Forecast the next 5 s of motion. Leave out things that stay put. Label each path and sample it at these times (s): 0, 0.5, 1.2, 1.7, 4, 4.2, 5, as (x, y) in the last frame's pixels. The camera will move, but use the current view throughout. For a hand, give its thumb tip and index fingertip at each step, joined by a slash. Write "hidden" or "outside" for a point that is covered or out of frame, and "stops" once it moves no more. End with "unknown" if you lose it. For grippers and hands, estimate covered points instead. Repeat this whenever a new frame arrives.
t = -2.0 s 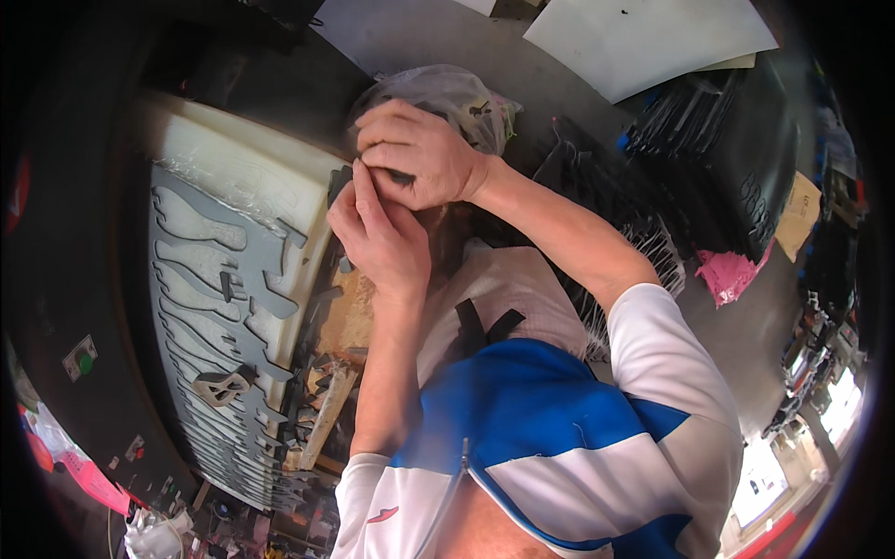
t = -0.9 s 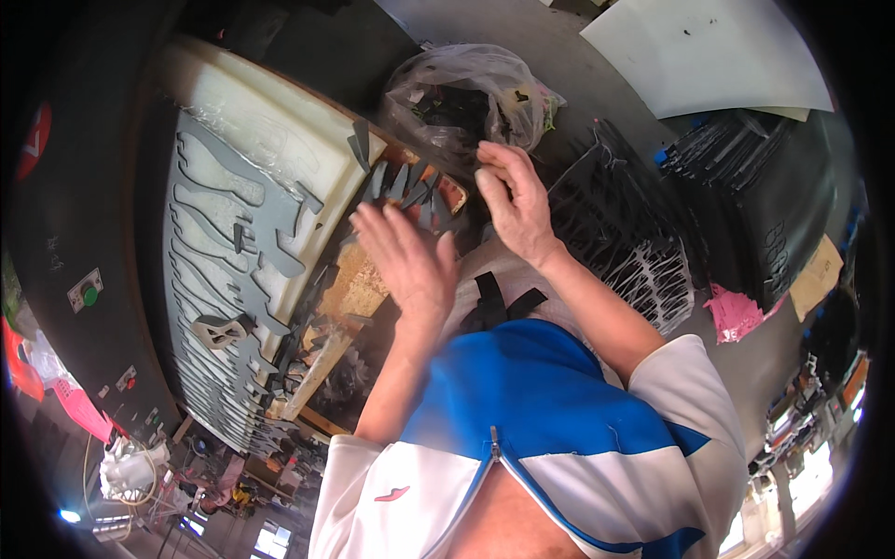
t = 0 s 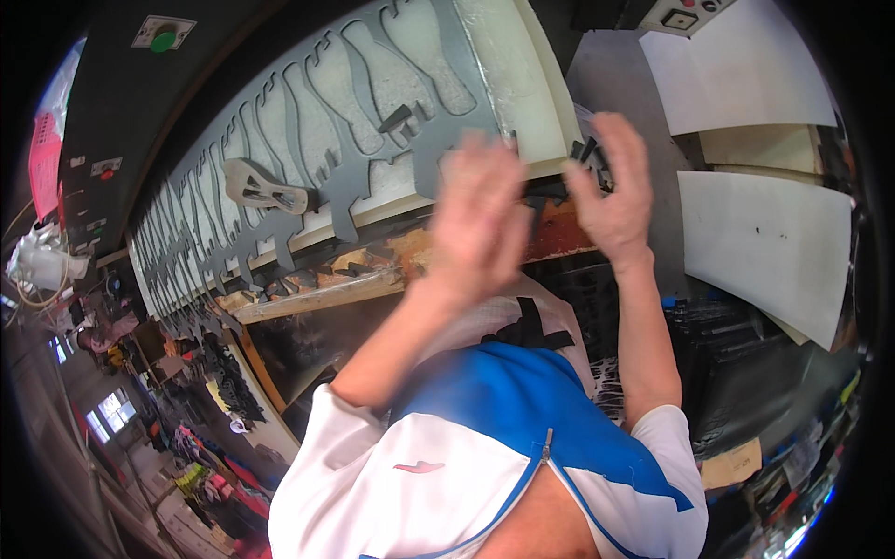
metal cutting die: (266, 189) (266, 189) (247, 176) (219, 218) (149, 289) (127, 281) (132, 268)
large gray sheet with cutouts: (301, 196) (301, 196) (220, 249) (215, 246) (166, 267) (158, 266) (144, 239)
left hand: (516, 211)/(518, 162) (263, 225)/(245, 203) (185, 288)/(171, 273) (191, 296)/(189, 291) (131, 304)/(131, 301) (123, 295)/(122, 293) (126, 288)/(123, 284)
right hand: (575, 162)/(598, 121) (383, 133)/(371, 111) (186, 240)/(169, 210) (155, 300)/(147, 268) (136, 315)/(130, 308) (119, 311)/(114, 303) (130, 294)/(119, 279)

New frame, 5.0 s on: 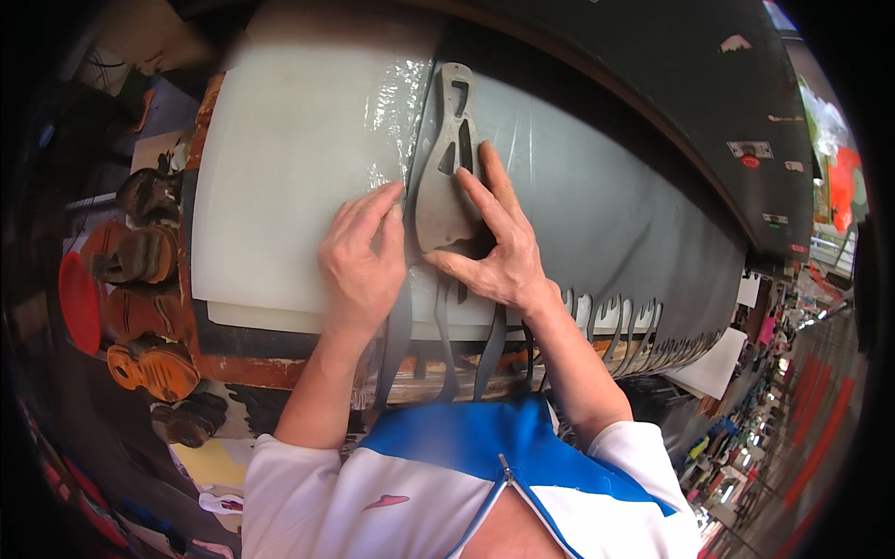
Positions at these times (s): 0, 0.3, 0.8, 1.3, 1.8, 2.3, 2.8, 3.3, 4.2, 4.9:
metal cutting die: (452, 168) (494, 88) (494, 88) (494, 88) (494, 88) (494, 88) (461, 141) (507, 160) (598, 248) (584, 269)
dark gray sole-shaped cutout: hidden hidden hidden hidden hidden hidden hidden hidden (576, 256) (543, 304)
left hand: (391, 212)/(397, 186) (421, 281)/(428, 255) (526, 266)/(527, 261) (534, 193)/(517, 189) (540, 182)/(514, 197) (509, 246)/(490, 260) (418, 351)/(430, 317) (424, 279)/(430, 245) (431, 272)/(472, 251) (510, 323)/(519, 306)
right hand: (429, 259)/(462, 164) (497, 271)/(532, 208) (624, 135)/(629, 119) (637, 196)/(636, 190) (609, 251)/(611, 255) (590, 308)/(594, 289) (415, 234)/(447, 158) (531, 218)/(520, 153) (641, 303)/(618, 240) (632, 327)/(614, 260)

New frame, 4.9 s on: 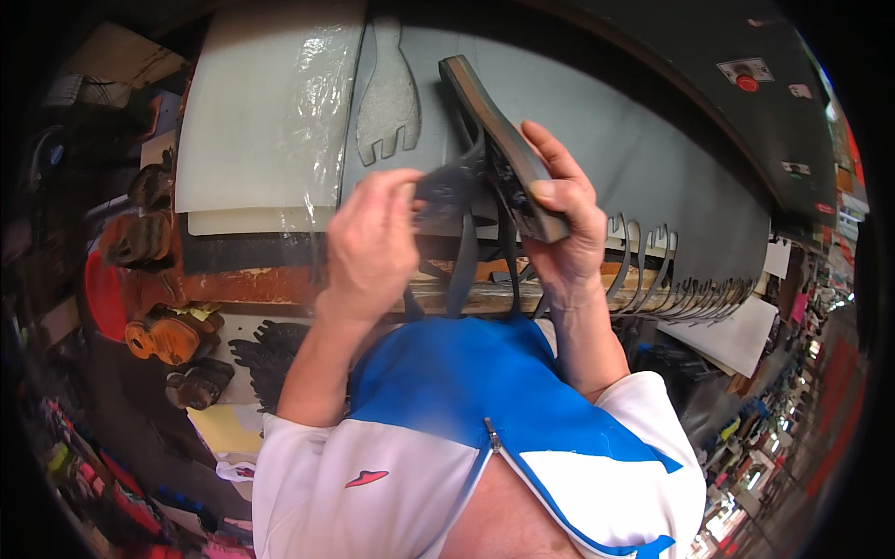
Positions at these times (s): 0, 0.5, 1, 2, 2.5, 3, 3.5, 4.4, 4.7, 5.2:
metal cutting die: (503, 147) (537, 122) (538, 127) (466, 86) (475, 18) (475, 18) (475, 18) (475, 18) (475, 18) (459, 111)
dark gray sole-shaped cutout: (454, 182) (225, 385) (278, 349) hidden hidden hidden hidden hidden hidden hidden
left hand: (393, 185)/(404, 170) (177, 358)/(186, 357) (207, 339)/(210, 326) (444, 171)/(429, 107) (439, 244)/(436, 211) (466, 108)/(448, 126) (475, 68)/(461, 71) (480, 152)/(479, 142) (448, 264)/(451, 252) (372, 91)/(383, 59)
right hand: (545, 185)/(524, 124) (500, 190)/(535, 134) (543, 171)/(531, 106) (484, 88)/(468, 55) (512, 144)/(510, 121) outside (568, 73)/(567, 74) (532, 148)/(534, 147) (519, 186)/(524, 170) (410, 67)/(454, 24)

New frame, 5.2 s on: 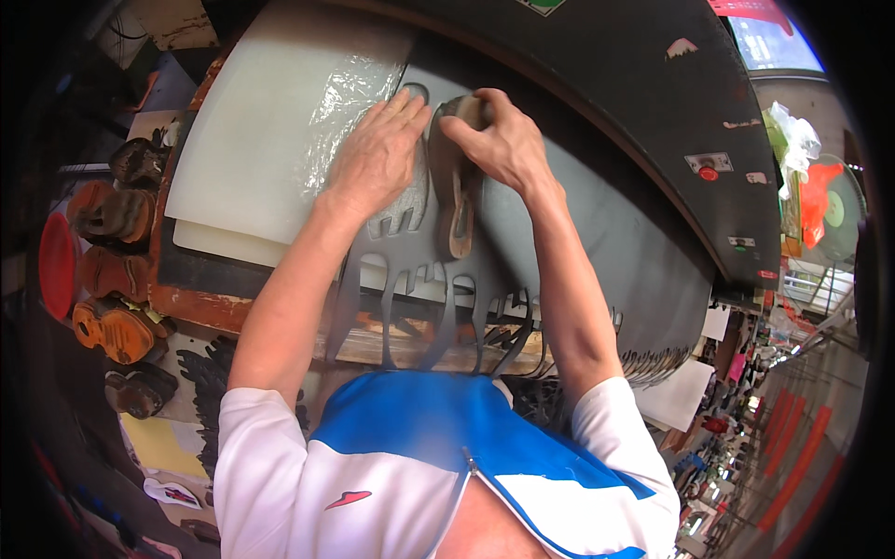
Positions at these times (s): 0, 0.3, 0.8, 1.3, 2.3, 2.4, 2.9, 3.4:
metal cutting die: (457, 170) (535, 218) (535, 263) (556, 308) (528, 187) (508, 185) (509, 196) (509, 206)
dark gray sole-shaped cutout: hidden (557, 210) (531, 243) (200, 398) hidden hidden hidden hidden
left hand: (408, 135)/(425, 109) (467, 141)/(467, 110) (505, 203)/(530, 214) (153, 396)/(154, 379) (473, 304)/(475, 273) (479, 278)/(473, 231) (493, 265)/(494, 213) (480, 276)/(487, 230)
right hand: (453, 124)/(490, 94) (531, 231)/(605, 174) (510, 306)/(606, 269) (519, 361)/(635, 324) (538, 249)/(516, 235) (517, 252)/(493, 237) (536, 238)/(534, 204) (515, 255)/(538, 207)

